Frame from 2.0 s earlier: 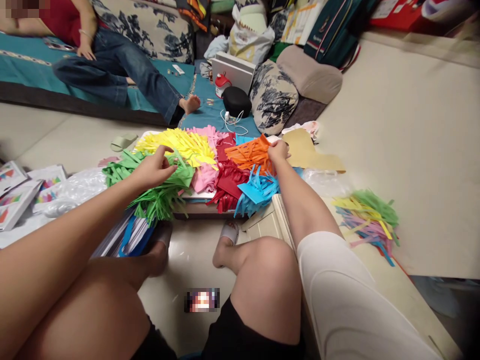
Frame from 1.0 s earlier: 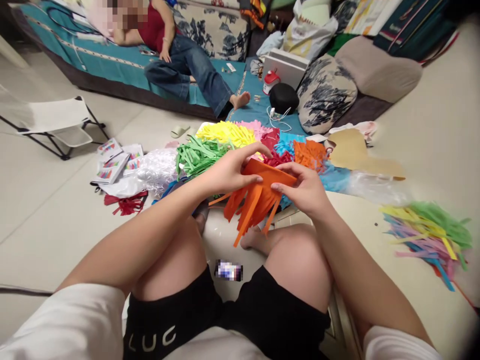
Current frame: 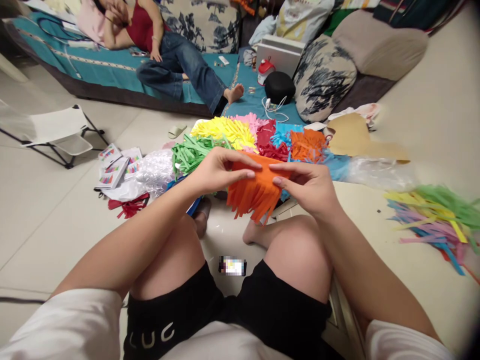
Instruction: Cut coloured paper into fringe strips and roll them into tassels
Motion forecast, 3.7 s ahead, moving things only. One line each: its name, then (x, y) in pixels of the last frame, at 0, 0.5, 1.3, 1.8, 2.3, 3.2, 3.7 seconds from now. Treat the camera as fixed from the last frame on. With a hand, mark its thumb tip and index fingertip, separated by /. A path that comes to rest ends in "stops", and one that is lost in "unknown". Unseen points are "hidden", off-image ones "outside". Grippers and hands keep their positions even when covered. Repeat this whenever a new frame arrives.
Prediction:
orange fringed paper sheet: (257, 185) (245, 189) (246, 198) (248, 197) (248, 198) (251, 195) (250, 173)
left hand: (261, 177)/(258, 170) (253, 178)/(246, 178) (259, 193)/(261, 169) (261, 180)/(252, 172) (248, 184)/(244, 180) (249, 184)/(247, 175) (234, 144)/(217, 145)
right hand: (267, 179)/(266, 167) (257, 182)/(254, 175) (252, 182)/(255, 174) (260, 177)/(258, 184) (258, 176)/(260, 186) (265, 172)/(266, 184) (281, 158)/(286, 169)

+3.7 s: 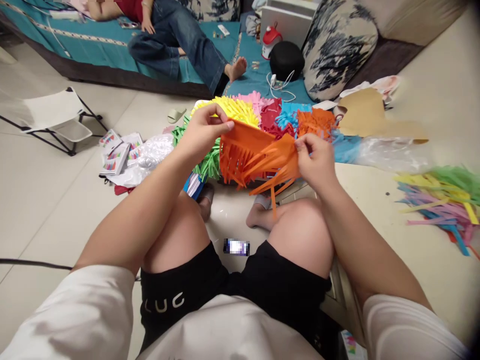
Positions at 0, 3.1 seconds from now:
orange fringed paper sheet: (257, 155) (303, 201)
left hand: (239, 122)/(222, 124) (318, 168)/(306, 167)
right hand: (290, 138)/(295, 150) (316, 215)/(322, 197)

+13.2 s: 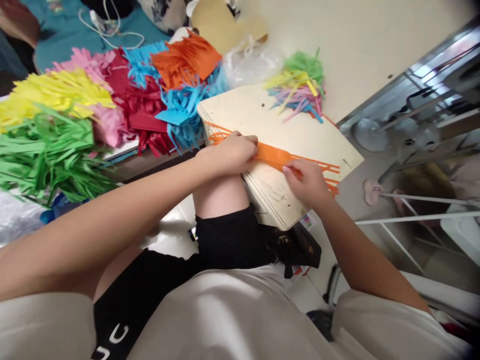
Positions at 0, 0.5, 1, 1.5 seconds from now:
left hand: (252, 157)/(252, 160) (254, 150)/(246, 155) (252, 148)/(242, 152) (252, 147)/(242, 149)
right hand: (283, 168)/(282, 173) (282, 155)/(290, 166) stops

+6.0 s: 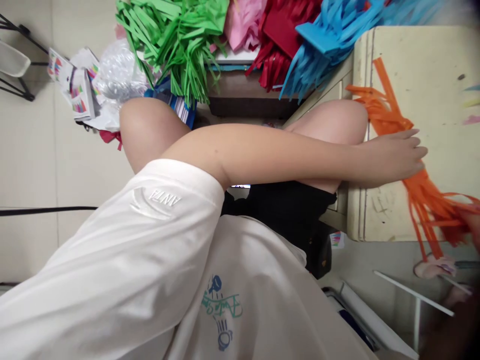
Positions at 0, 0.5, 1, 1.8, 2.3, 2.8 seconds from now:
left hand: (407, 164)/(406, 165) (399, 164)/(402, 168) (404, 164)/(402, 170) (388, 183)/(412, 155) (385, 183)/(409, 156) (410, 160)/(395, 168)

